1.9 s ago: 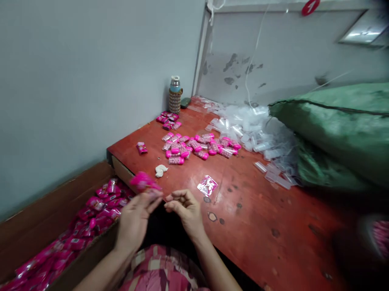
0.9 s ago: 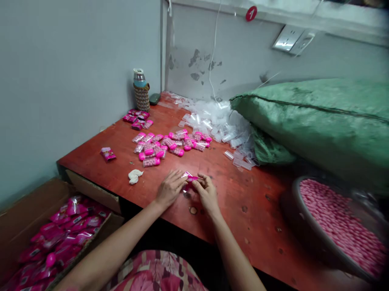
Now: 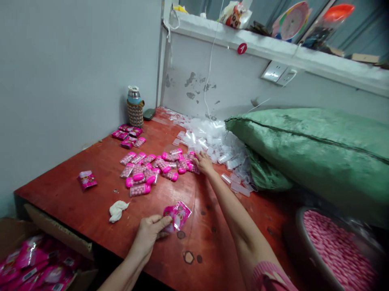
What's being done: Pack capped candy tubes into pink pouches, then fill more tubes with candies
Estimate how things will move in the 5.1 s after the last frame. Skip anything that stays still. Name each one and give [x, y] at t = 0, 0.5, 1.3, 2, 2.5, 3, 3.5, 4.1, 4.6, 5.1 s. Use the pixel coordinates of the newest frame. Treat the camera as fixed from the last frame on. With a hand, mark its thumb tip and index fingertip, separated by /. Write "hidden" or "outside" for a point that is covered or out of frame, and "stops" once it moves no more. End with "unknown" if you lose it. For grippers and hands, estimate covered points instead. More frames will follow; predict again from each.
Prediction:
pink pouch: [171, 217] [163, 212] [156, 207] [172, 211] [176, 216] [179, 214] [185, 222] [165, 235] hidden hidden
pink-capped candy tube: hidden hidden [209, 180] [188, 223] [182, 226] [184, 225] [186, 229] hidden hidden hidden
left hand: [172, 217]/[170, 225] [166, 212]/[165, 215] [158, 203]/[157, 203] [169, 201]/[169, 202] [176, 207]/[177, 211] [183, 215]/[183, 218] [188, 226]/[188, 236] [161, 234]/[164, 234] [182, 222]/[186, 212] [185, 226]/[190, 219]
right hand: [196, 158]/[197, 153] [200, 177]/[202, 171] [212, 183]/[212, 180] [190, 234]/[185, 235] [181, 235]/[176, 236] [181, 235]/[177, 232] [184, 234]/[180, 238] [183, 237]/[184, 232] [199, 230]/[196, 234] [193, 220]/[196, 211]

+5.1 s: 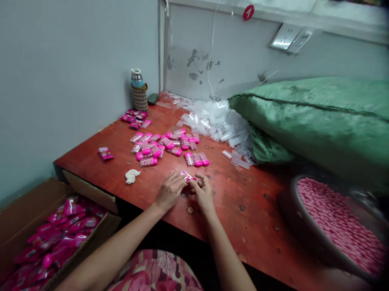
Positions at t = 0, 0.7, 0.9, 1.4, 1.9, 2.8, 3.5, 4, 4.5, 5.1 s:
pink pouch: [187, 178] [178, 178] [173, 175] [179, 174] [180, 174] [190, 176] [131, 179] hidden hidden hidden
pink-capped candy tube: [204, 158] [204, 159] [207, 163] [191, 187] [189, 187] hidden hidden hidden hidden hidden
left hand: [186, 185]/[190, 180] [181, 178]/[179, 181] [175, 174]/[174, 176] [178, 172]/[178, 173] [180, 173]/[179, 175] [192, 183]/[192, 191] [135, 191]/[145, 186] [187, 184]/[188, 177] stops
right hand: [193, 180]/[196, 175] [209, 159]/[199, 153] [213, 162]/[206, 159] [192, 193]/[188, 198] [190, 194]/[186, 199] [191, 191]/[186, 194] [185, 189]/[185, 191] [199, 189]/[197, 194] [197, 186]/[196, 192] [191, 179]/[194, 174]

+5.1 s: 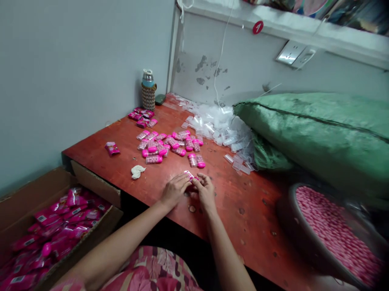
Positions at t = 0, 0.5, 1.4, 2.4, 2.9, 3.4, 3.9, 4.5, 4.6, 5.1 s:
pink pouch: [190, 177] [185, 179] [183, 170] [194, 169] [193, 170] [194, 172] [199, 177] [197, 179] [197, 178] [173, 179]
pink-capped candy tube: [200, 161] [200, 161] [194, 185] [196, 185] [194, 183] [194, 186] hidden hidden hidden hidden
left hand: [190, 183]/[192, 176] [185, 181]/[185, 186] [181, 169]/[181, 171] [197, 175]/[195, 179] [197, 176]/[197, 184] [196, 177]/[195, 185] [199, 185]/[198, 195] [197, 186]/[196, 195] [196, 185]/[195, 193] [166, 187]/[170, 190]
right hand: [195, 178]/[198, 175] [200, 163]/[196, 160] [196, 192]/[191, 197] [196, 192]/[191, 196] [195, 190]/[191, 196] [195, 193]/[191, 198] [197, 193]/[192, 198] [197, 191]/[192, 198] [197, 193]/[191, 197] [187, 192]/[183, 195]

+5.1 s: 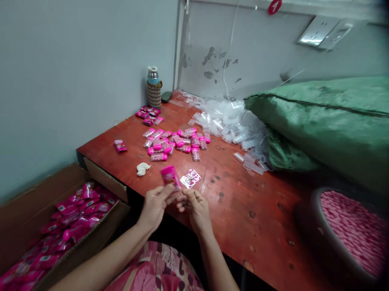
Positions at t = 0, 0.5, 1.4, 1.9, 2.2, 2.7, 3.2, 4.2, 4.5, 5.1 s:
pink pouch: [191, 179] [191, 179] [195, 178] [186, 175] [175, 173] [171, 166] [183, 170] [194, 171] [192, 173] [117, 173]
pink-capped candy tube: [196, 154] [196, 154] [196, 154] [196, 154] [194, 153] [189, 178] [191, 181] [195, 184] hidden hidden
left hand: [166, 185]/[171, 189] [143, 171]/[143, 165] [192, 178]/[197, 176] [189, 180]/[190, 184] [179, 174]/[179, 177] [174, 164]/[173, 166] [185, 167]/[185, 172] [197, 178]/[197, 185] [193, 178]/[195, 185] [133, 178]/[145, 176]
right hand: [189, 191]/[186, 194] [190, 194]/[186, 196] [204, 183]/[203, 182] [192, 174]/[192, 170] [194, 152]/[196, 157] [190, 181]/[190, 182] [189, 187]/[189, 187] [195, 186]/[194, 189] [194, 188]/[195, 186] [195, 185]/[193, 189]

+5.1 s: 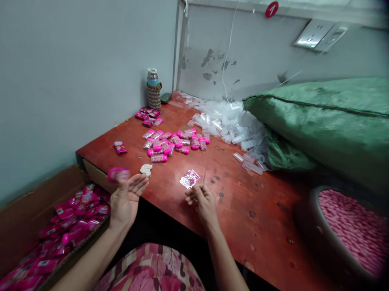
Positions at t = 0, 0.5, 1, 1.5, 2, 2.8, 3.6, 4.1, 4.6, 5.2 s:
pink pouch: [190, 179] [192, 178] [192, 176] [155, 192] [141, 179] [160, 169] [178, 164] [174, 164] [172, 172] hidden
pink-capped candy tube: [159, 158] [159, 158] [159, 158] [156, 158] [169, 168] [171, 181] [181, 179] [180, 181] hidden hidden
left hand: [135, 179]/[146, 177] [190, 181]/[194, 177] [189, 182]/[191, 177] [157, 193]/[157, 199] [143, 180]/[142, 181] [161, 168]/[160, 170] [180, 172]/[180, 177] [181, 173]/[181, 178] [175, 180]/[177, 182] [191, 182]/[191, 174]
right hand: [195, 185]/[194, 190] [204, 187]/[202, 192] [195, 179]/[198, 173] [153, 159]/[154, 154] [178, 163]/[180, 158] [169, 185]/[170, 186] [178, 184]/[178, 186] [184, 186]/[185, 180] [180, 184]/[184, 181] [203, 184]/[202, 187]

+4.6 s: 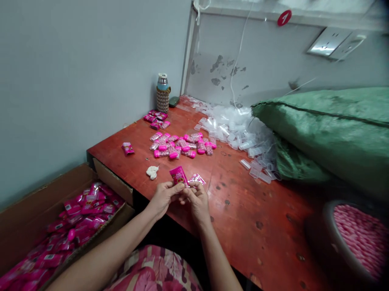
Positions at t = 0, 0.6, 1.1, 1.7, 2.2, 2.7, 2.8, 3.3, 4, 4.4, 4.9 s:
pink pouch: [198, 179] [197, 183] [198, 181] [178, 184] [171, 171] [173, 170] [176, 170] [181, 167] [188, 167] [188, 173] [141, 174]
pink-capped candy tube: hidden hidden hidden hidden [194, 159] [180, 177] [181, 179] [186, 179] [189, 183] [189, 186] hidden
left hand: [181, 184]/[183, 187] [196, 187]/[197, 179] [197, 187]/[198, 177] [179, 180]/[176, 185] [168, 167]/[166, 168] [170, 164]/[169, 166] [172, 164]/[171, 166] [182, 166]/[180, 168] [191, 176]/[191, 178] [190, 179]/[190, 183] [142, 182]/[154, 179]
right hand: [185, 188]/[190, 185] [209, 190]/[208, 193] [204, 183]/[207, 178] [187, 154]/[186, 150] [191, 158]/[198, 162] [181, 184]/[184, 186] [181, 185]/[184, 187] [186, 187]/[188, 187] [190, 186]/[191, 188] stops

